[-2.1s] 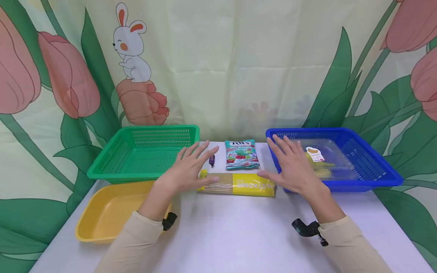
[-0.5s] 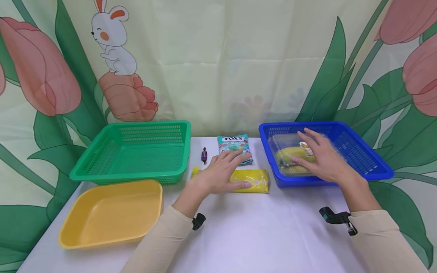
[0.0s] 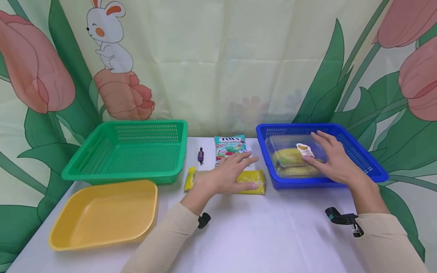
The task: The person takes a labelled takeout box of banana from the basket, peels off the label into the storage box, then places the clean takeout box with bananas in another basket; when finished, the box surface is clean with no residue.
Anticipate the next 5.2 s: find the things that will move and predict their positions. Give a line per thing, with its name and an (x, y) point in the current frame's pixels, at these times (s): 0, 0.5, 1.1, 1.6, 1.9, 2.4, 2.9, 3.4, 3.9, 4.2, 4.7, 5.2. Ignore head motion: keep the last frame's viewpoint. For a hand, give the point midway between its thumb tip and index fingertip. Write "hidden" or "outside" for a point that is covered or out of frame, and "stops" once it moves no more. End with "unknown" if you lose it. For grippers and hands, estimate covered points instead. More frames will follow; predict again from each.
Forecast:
clear plastic takeout box of bananas: (299, 156) (299, 156) (299, 156) (299, 156) (301, 154) (304, 154) (307, 151) (315, 145) (315, 141) (307, 140) (282, 145) (260, 151)
white banana label sticker: (305, 150) (305, 150) (305, 150) (305, 150) (305, 151) (305, 149) (306, 147) (315, 140) (318, 135) (309, 135) (286, 140) (262, 144)
left hand: (261, 172) (273, 171) (279, 174) (282, 175) (281, 175) (281, 175) (279, 175) (278, 171) (270, 167) (260, 160) (243, 158) (222, 161)
right hand: (312, 146) (312, 147) (317, 150) (320, 156) (323, 159) (327, 155) (333, 156) (346, 152) (350, 148) (342, 148) (317, 153) (293, 155)

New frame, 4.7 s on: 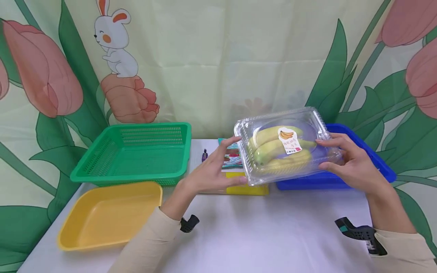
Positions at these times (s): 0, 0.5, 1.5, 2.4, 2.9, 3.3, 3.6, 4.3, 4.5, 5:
clear plastic takeout box of bananas: (285, 146) (262, 151) (227, 189) (228, 215) stops
white banana label sticker: (290, 140) (265, 145) (229, 184) (230, 208) stops
left hand: (246, 159) (225, 161) (191, 192) (197, 217) (198, 218) (201, 220) (200, 221) (218, 220) (224, 220) (236, 221)
right hand: (321, 154) (296, 156) (270, 193) (271, 211) (268, 211) (257, 219) stops

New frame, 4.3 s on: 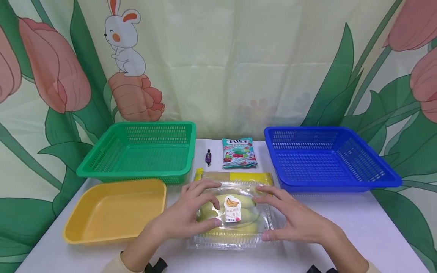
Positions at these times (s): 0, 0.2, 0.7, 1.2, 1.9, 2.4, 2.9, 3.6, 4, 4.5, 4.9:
white banana label sticker: (232, 209) (232, 209) (234, 210) (233, 207) (234, 207) (234, 204) (231, 193) (229, 188) (232, 189) (226, 184) (209, 180)
left hand: (222, 218) (228, 219) (239, 220) (237, 216) (237, 214) (237, 217) (231, 202) (225, 194) (228, 195) (221, 194) (203, 190)

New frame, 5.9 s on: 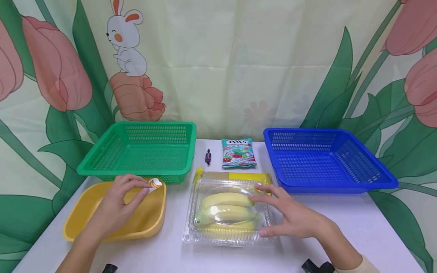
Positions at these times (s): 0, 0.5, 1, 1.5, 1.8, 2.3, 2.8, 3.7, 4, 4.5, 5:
white banana label sticker: (155, 184) (145, 190) (134, 193) (127, 204) (128, 205) (124, 208) stops
left hand: (151, 192) (141, 198) (133, 200) (128, 208) (129, 209) (129, 214) (130, 215) (131, 216) (134, 210) (159, 197) (189, 204)

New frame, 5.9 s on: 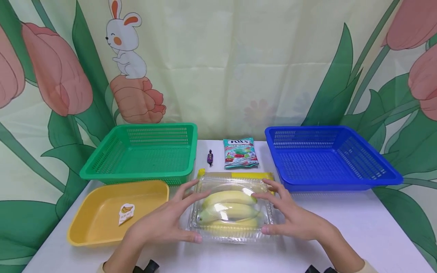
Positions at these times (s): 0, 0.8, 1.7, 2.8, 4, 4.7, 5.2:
clear plastic takeout box of bananas: (231, 209) (232, 209) (219, 188) (174, 153) (153, 144) (152, 152) (155, 154)
left hand: (208, 215) (208, 211) (196, 196) (151, 161) (131, 149) (134, 157) (139, 156)
right hand: (261, 213) (264, 215) (254, 197) (204, 160) (175, 147) (176, 154) (173, 153)

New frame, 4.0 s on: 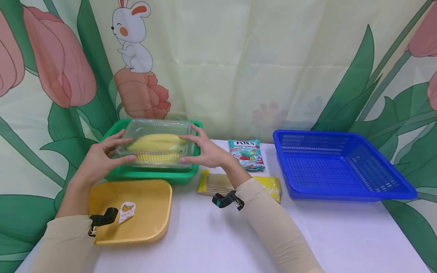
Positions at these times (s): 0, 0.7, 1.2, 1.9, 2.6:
clear plastic takeout box of bananas: (157, 143) (156, 152) (158, 154) stops
left hand: (134, 149) (137, 157) (142, 156) stops
right hand: (181, 148) (181, 155) stops

